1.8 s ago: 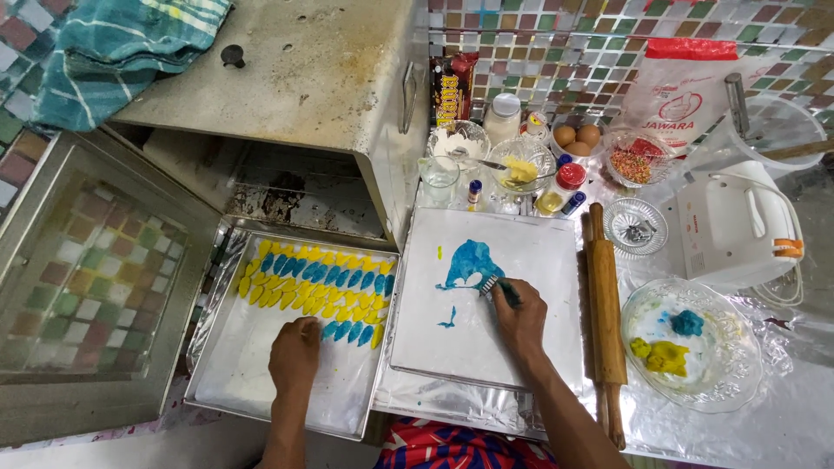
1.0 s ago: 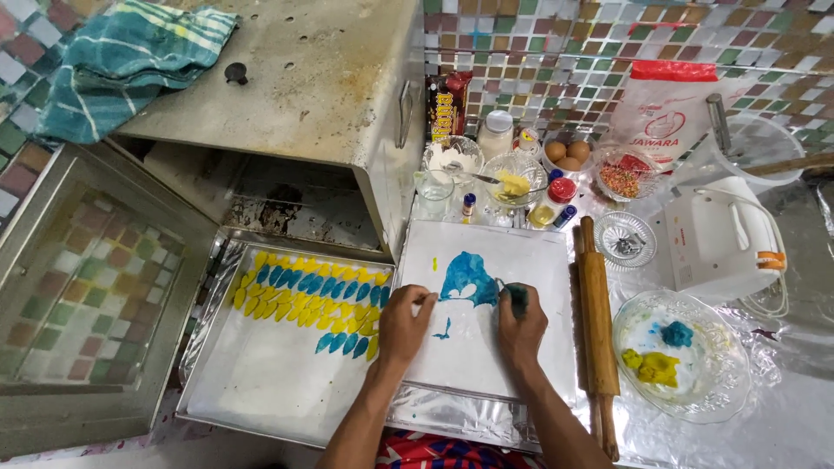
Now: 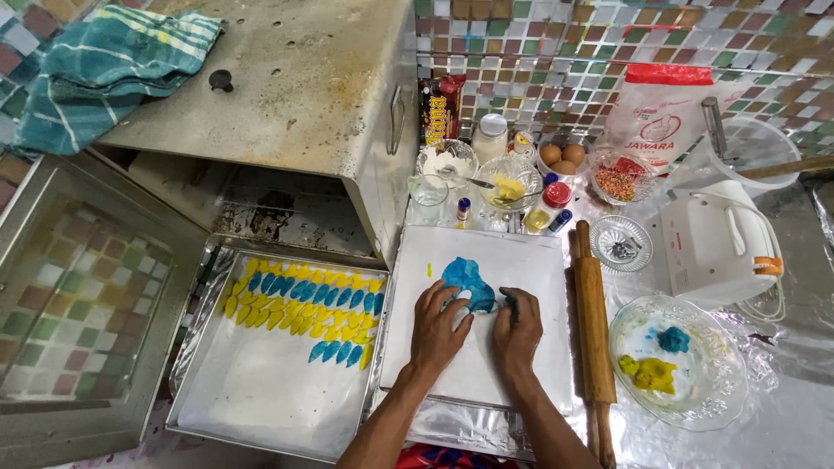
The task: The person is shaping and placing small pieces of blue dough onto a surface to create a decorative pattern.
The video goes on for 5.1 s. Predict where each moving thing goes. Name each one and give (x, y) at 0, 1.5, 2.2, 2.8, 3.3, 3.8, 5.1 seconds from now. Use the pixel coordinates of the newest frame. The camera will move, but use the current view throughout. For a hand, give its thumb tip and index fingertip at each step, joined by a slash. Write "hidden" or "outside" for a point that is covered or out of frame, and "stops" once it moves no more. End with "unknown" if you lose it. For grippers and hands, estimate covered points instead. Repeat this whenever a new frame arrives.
small metal leaf-shaped cookie cutter: (503, 301) (502, 299) (501, 299) (500, 298) (495, 302) (493, 302) (485, 304)
right hand: (511, 308)/(501, 292) (511, 305)/(500, 296) (509, 304)/(499, 297) (508, 304)/(498, 298) (502, 304)/(494, 301) (501, 304)/(492, 302) (488, 310)/(485, 301)

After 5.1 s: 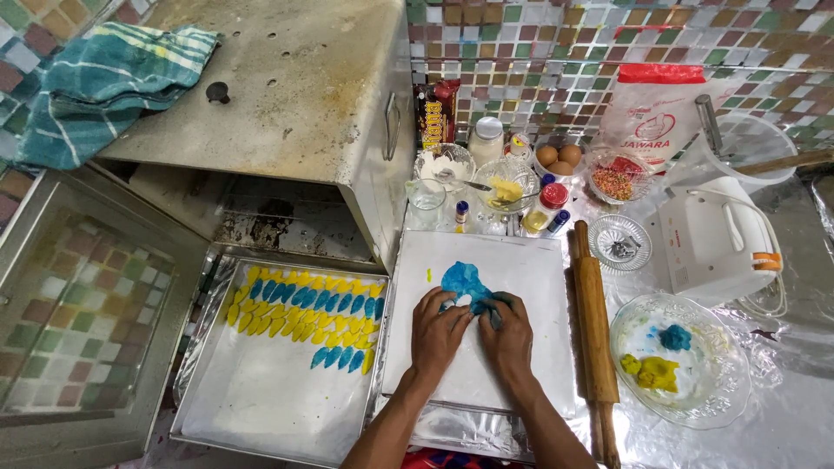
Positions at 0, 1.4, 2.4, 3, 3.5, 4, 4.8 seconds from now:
right hand: (488, 312)/(484, 303) (480, 318)/(473, 306) (484, 324)/(475, 307) (484, 321)/(475, 307) (492, 311)/(497, 291) (479, 309)/(496, 283) (491, 302)/(504, 283)

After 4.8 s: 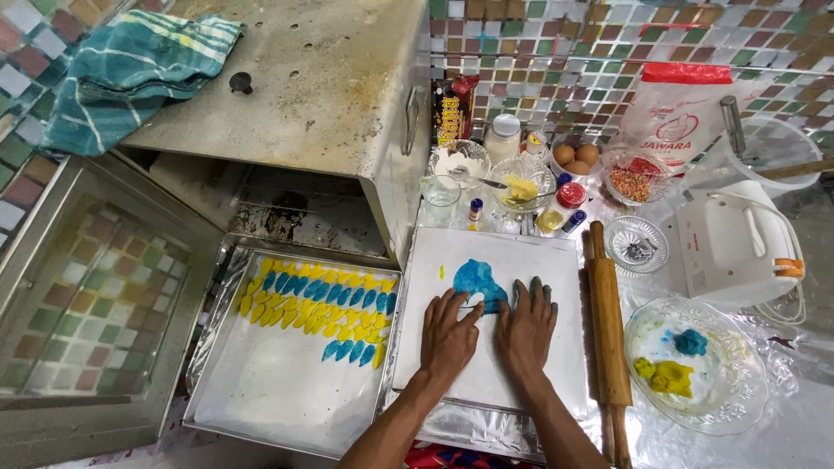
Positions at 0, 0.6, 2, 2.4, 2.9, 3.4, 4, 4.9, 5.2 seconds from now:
left hand: (470, 322)/(483, 307) (471, 321)/(481, 305) (477, 313)/(472, 318) (473, 318)/(462, 338) (486, 321)/(468, 339) (470, 315)/(467, 339) (466, 320)/(469, 333) (473, 318)/(481, 309) (470, 319)/(482, 308)
right hand: (504, 301)/(518, 283) (506, 301)/(518, 284) (507, 303)/(514, 285) (505, 303)/(515, 286) (500, 303)/(514, 286) (483, 313)/(497, 293) (482, 313)/(495, 295) (487, 315)/(488, 301) (497, 316)/(492, 292)

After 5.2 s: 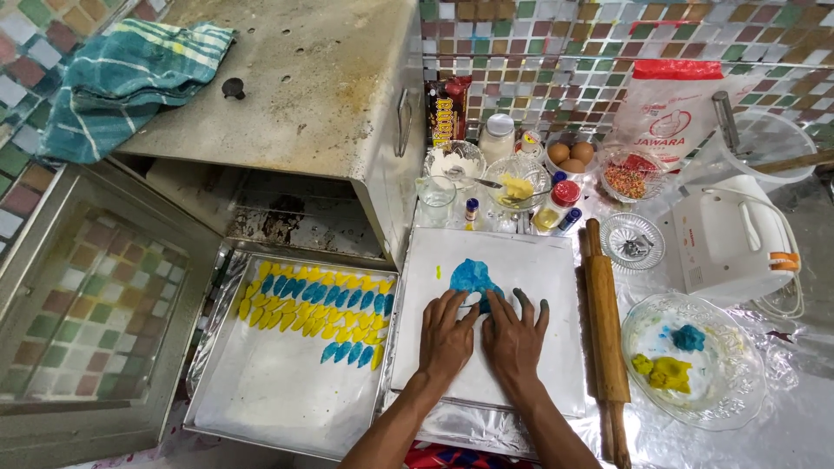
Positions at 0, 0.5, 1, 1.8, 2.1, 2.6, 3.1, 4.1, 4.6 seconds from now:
right hand: (494, 315)/(488, 292) (498, 317)/(491, 290) (490, 320)/(481, 289) (490, 321)/(504, 284) (488, 323)/(496, 286) (487, 323)/(486, 290) (484, 317)/(502, 285) (487, 324)/(493, 287) (495, 322)/(500, 288)

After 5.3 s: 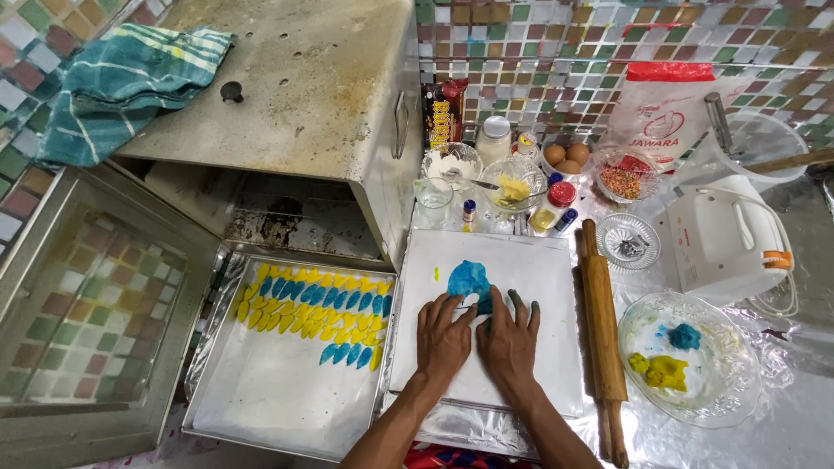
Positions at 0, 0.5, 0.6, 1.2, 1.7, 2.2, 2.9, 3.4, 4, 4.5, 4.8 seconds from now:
right hand: (489, 322)/(494, 287) (487, 320)/(487, 293) (486, 321)/(485, 296) (487, 321)/(489, 296) (489, 319)/(494, 295) (491, 319)/(502, 291) (498, 319)/(503, 290) (497, 319)/(497, 295) (491, 316)/(492, 298) (484, 318)/(486, 302) (486, 318)/(485, 303)

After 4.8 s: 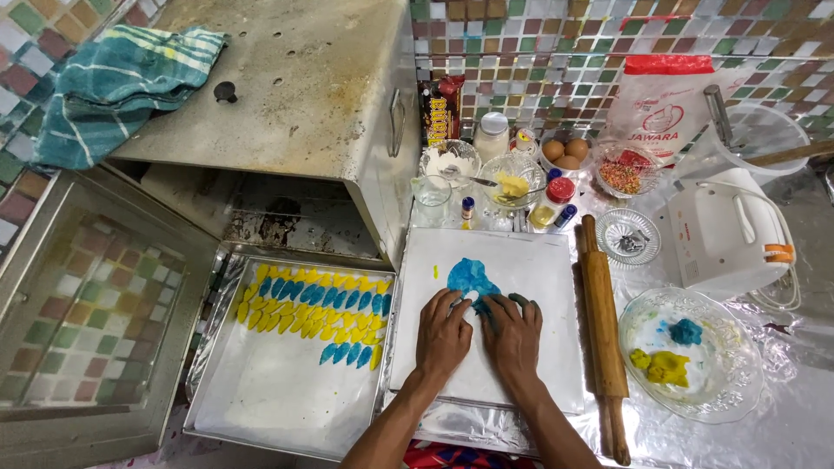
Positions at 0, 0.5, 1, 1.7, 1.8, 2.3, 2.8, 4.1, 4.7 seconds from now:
left hand: (460, 317)/(470, 302) (462, 317)/(470, 303) (461, 317)/(470, 304) (468, 315)/(471, 302) (472, 316)/(474, 304) (467, 314)/(469, 310) (477, 319)/(470, 321) (468, 319)/(478, 301) (478, 323)/(477, 301)

